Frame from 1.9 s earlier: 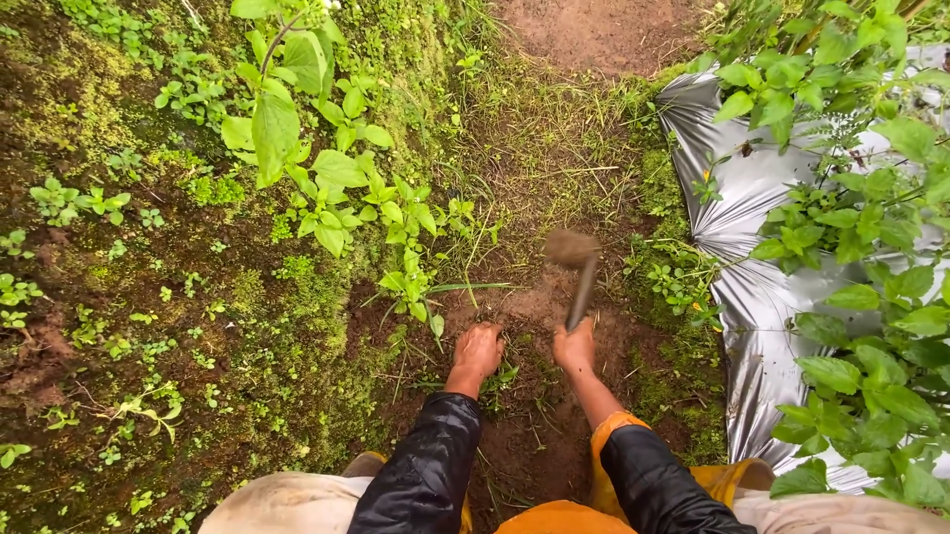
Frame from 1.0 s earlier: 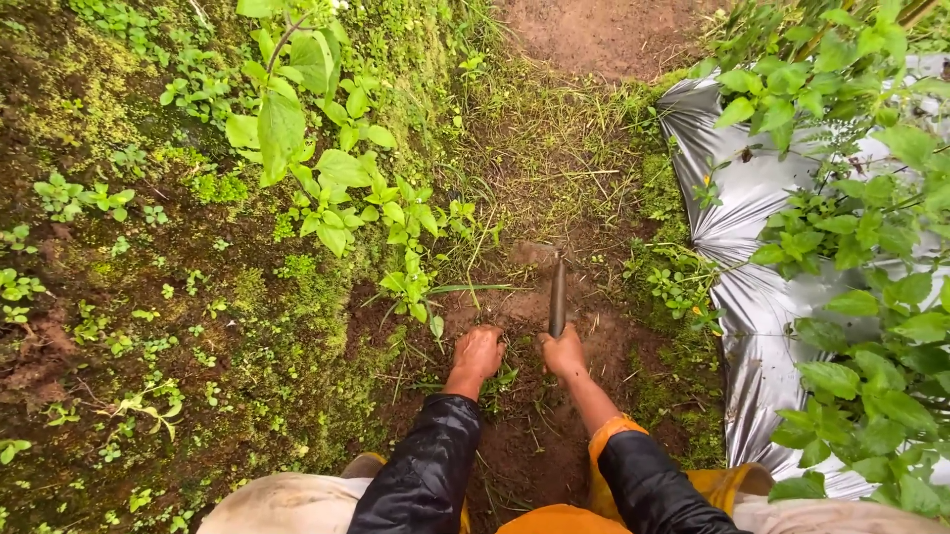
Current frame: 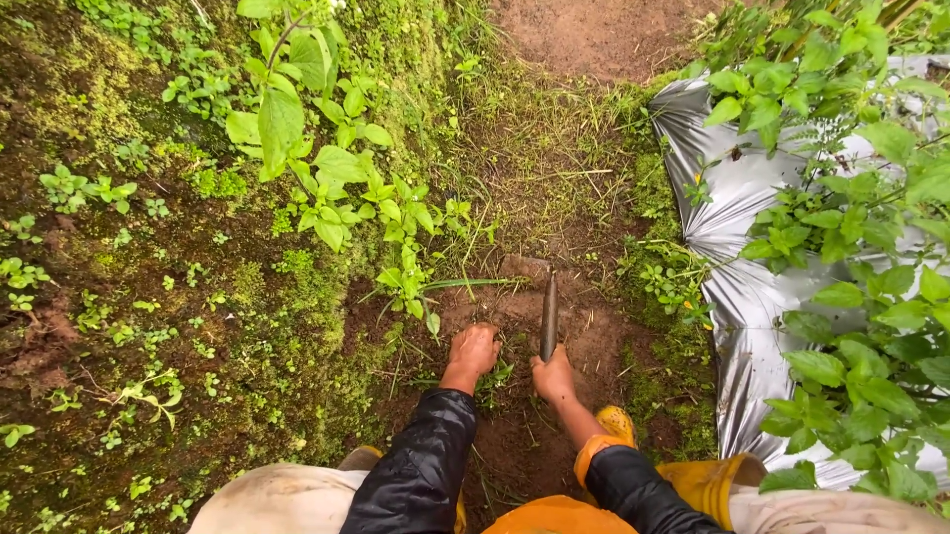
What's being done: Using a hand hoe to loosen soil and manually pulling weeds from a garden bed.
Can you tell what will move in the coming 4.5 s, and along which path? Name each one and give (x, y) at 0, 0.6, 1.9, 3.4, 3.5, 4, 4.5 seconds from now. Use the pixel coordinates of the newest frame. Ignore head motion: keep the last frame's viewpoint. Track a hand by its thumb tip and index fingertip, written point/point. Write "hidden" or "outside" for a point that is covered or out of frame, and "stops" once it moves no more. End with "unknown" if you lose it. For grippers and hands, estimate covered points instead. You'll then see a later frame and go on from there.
hand hoe with wooden handle: (551, 298) (545, 321) (557, 301) (554, 288) (541, 297) (524, 338) (556, 303)
left hand: (493, 347)/(493, 337) (495, 345)/(495, 333) (494, 340)/(487, 323) (487, 340)/(485, 332) (487, 340)/(485, 333) (485, 337)/(479, 314) (490, 343)/(485, 326)
right hand: (536, 359)/(543, 359) (527, 386)/(536, 383) (528, 356)/(537, 357) (531, 338)/(542, 339) (523, 350)/(532, 349) (517, 410)/(525, 396) (529, 356)/(541, 354)

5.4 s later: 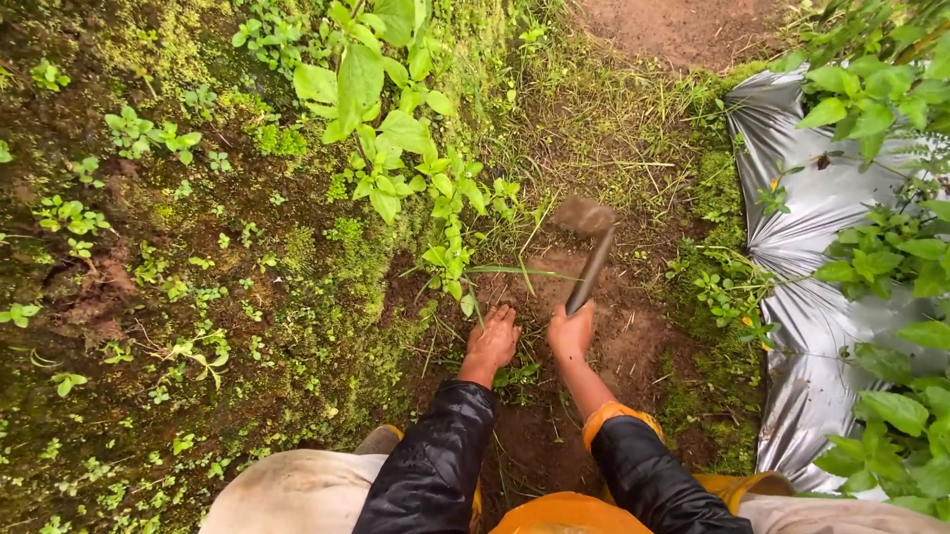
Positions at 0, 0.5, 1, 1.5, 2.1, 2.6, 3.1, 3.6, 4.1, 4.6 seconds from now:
hand hoe with wooden handle: (597, 257) (603, 259) (555, 273) (546, 310) (574, 264) (589, 235) (578, 249) (551, 260) (548, 312) (550, 267)
right hand: (564, 309)/(575, 308) (559, 307)/(578, 303) (540, 324)/(549, 322) (533, 378)/(544, 369) (546, 314)/(557, 311) (546, 289)/(560, 289) (544, 295)/(556, 297) (537, 310)/(546, 309) (537, 375)/(546, 368) (536, 315)/(547, 315)

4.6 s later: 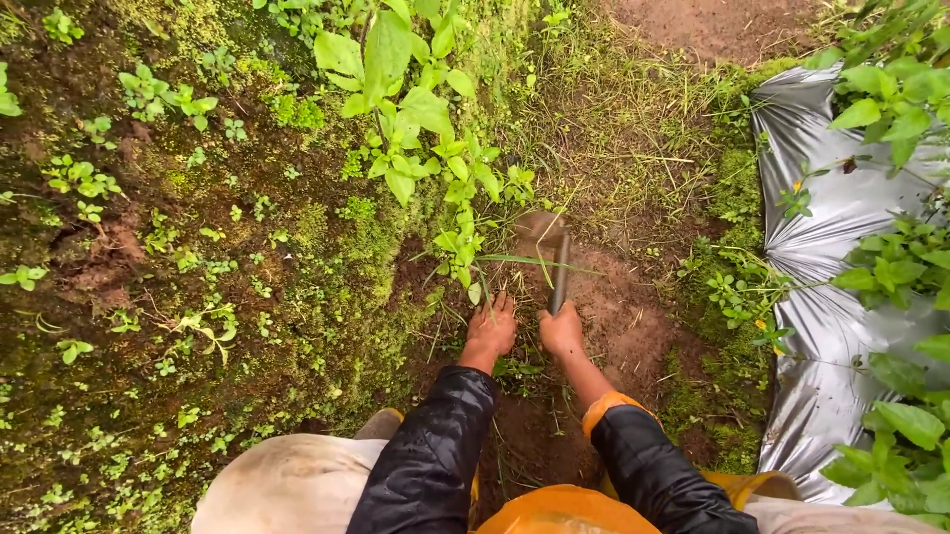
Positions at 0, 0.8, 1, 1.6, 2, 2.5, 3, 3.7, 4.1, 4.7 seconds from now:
hand hoe with wooden handle: (561, 261) (560, 264) (555, 280) (557, 312) (569, 283) (559, 273) (562, 271) (553, 312) (675, 318) (681, 317)
left hand: (517, 329)/(508, 301) (519, 328)/(510, 301) (518, 329)/(509, 302) (513, 328)/(511, 294) (516, 328)/(510, 299) (518, 322)/(513, 306) (512, 317)/(512, 310) (512, 312)/(511, 303) (591, 316)/(589, 313) (599, 319)/(604, 310)
right hand: (544, 309)/(555, 310) (548, 318)/(556, 316) (552, 337)/(564, 329) (548, 379)/(557, 372) (548, 337)/(558, 335) (545, 325)/(555, 323) (547, 321)/(555, 318) (551, 378)/(564, 361) (629, 368)/(648, 364) (640, 357)/(649, 359)

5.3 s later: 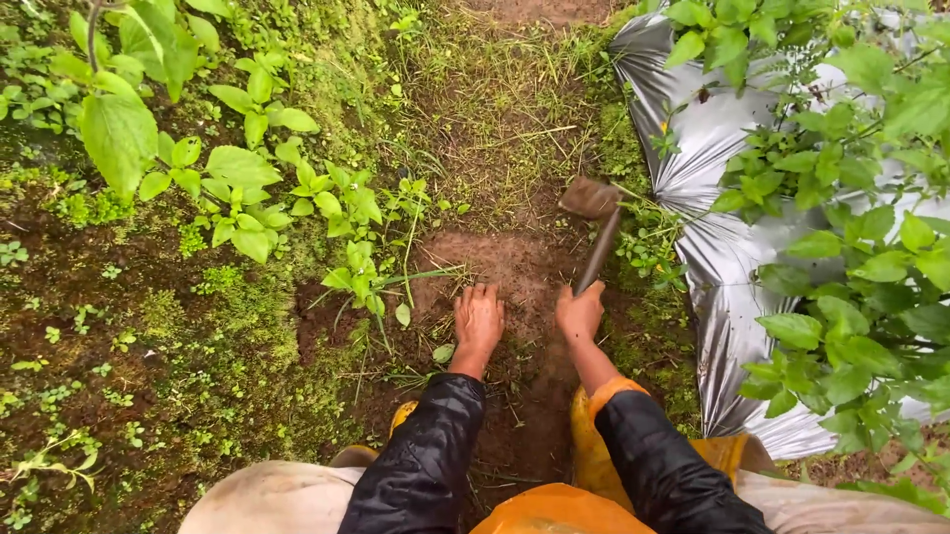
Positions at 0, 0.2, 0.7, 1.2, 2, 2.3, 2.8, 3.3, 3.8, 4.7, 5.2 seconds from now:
hand hoe with wooden handle: (603, 237) (589, 247) (579, 249) (559, 275) (524, 243) (519, 253) (506, 253) (507, 251) (492, 260) (540, 243) (529, 257)
leafy weed with long grass blade: (358, 277) (358, 277) (358, 277) (358, 277) (388, 272) (424, 281) (444, 296) (447, 300) (448, 303) (437, 299) (433, 301)
left hand: (499, 302)/(495, 293) (489, 306)/(484, 297) (483, 308)/(480, 304) (452, 302)/(449, 302) (380, 299)/(376, 285) (406, 299)/(405, 285) (430, 309)/(434, 305) (430, 315)/(442, 312) (451, 316)/(459, 315) (472, 320)/(479, 323) (471, 320)/(476, 321)
right hand: (571, 290)/(584, 287) (570, 302)/(583, 299) (553, 302)/(578, 293) (531, 330)/(551, 324) (501, 298)/(521, 291) (500, 306)/(512, 302) (496, 313)/(509, 304) (496, 309)/(512, 293) (488, 300)/(503, 295) (522, 288)/(532, 291) (509, 306)/(507, 327)

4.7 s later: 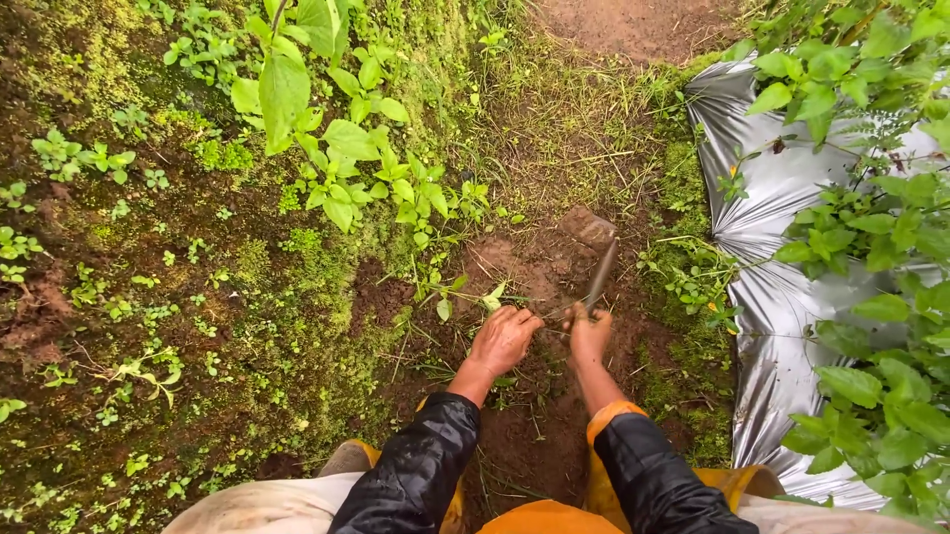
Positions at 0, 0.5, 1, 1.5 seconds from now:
hand hoe with wooden handle: (604, 263) (591, 274) (586, 274) (575, 273)
left hand: (528, 324)/(533, 329) (527, 324)/(531, 326) (513, 328)/(523, 327) (505, 340)/(517, 333)
right hand: (579, 303)/(586, 308) (563, 319)/(557, 339) (566, 310)/(565, 326) (555, 309)/(557, 322)

